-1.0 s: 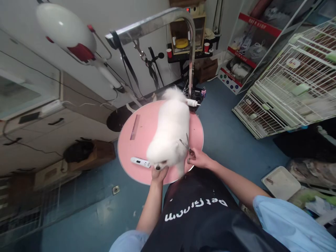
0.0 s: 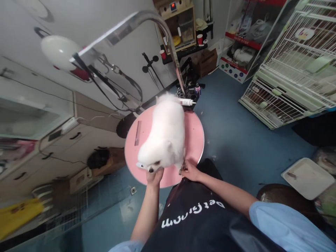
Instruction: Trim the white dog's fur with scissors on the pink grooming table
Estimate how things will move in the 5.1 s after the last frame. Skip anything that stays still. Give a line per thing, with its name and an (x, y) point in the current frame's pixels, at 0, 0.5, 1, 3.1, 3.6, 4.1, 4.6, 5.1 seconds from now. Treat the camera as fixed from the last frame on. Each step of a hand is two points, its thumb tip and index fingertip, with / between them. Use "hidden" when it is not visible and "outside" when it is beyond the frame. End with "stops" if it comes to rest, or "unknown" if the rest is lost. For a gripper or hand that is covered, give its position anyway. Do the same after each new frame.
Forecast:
metal grooming scissors: (184, 163) (182, 162) (183, 151) (185, 152) (186, 146) (188, 143) (187, 138) (187, 139)
right hand: (180, 171)/(182, 166) (177, 172)/(179, 166) (179, 163)/(180, 159) (186, 159)/(185, 155) (185, 155)/(184, 151) (186, 152)/(185, 146) (187, 146)/(186, 143) (186, 147)/(185, 143)

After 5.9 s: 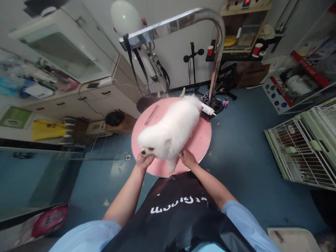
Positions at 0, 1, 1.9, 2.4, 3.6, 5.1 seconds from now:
metal grooming scissors: (180, 154) (171, 162) (176, 157) (176, 157) (180, 148) (173, 167)
left hand: (146, 145)/(149, 142) (136, 142)/(139, 137) (135, 142)/(135, 138) (138, 142)/(138, 141) (138, 146)/(136, 144) (144, 143)/(141, 145)
right hand: (180, 157)/(179, 154) (166, 170)/(168, 164) (171, 163)/(172, 160) (172, 161)/(173, 157) (176, 153)/(177, 148) (168, 178)/(170, 171)

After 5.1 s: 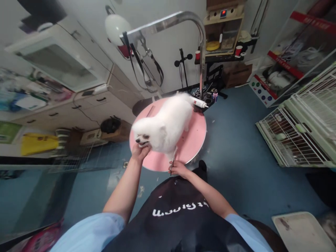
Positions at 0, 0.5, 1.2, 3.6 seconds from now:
metal grooming scissors: (173, 160) (173, 161) (167, 160) (189, 168)
left hand: (143, 138)/(140, 139) (144, 134)/(143, 136) (147, 136)/(144, 137) (167, 165)/(164, 168)
right hand: (168, 170)/(170, 165) (169, 170)/(171, 163) (160, 166)/(164, 160) (185, 179)/(188, 170)

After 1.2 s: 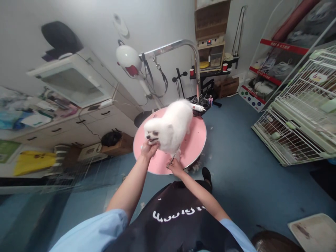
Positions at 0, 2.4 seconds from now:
metal grooming scissors: (172, 160) (194, 167)
left hand: (153, 136)/(151, 137) (172, 162)/(170, 166)
right hand: (166, 166)/(169, 160) (191, 178)/(193, 170)

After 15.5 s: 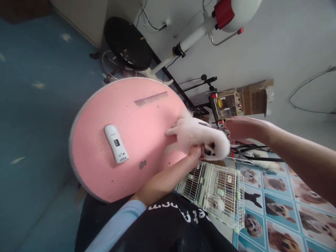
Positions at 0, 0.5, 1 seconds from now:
metal grooming scissors: (216, 127) (151, 97) (139, 97)
right hand: (232, 138)/(233, 137) (147, 103)/(152, 110) (138, 100)/(148, 106)

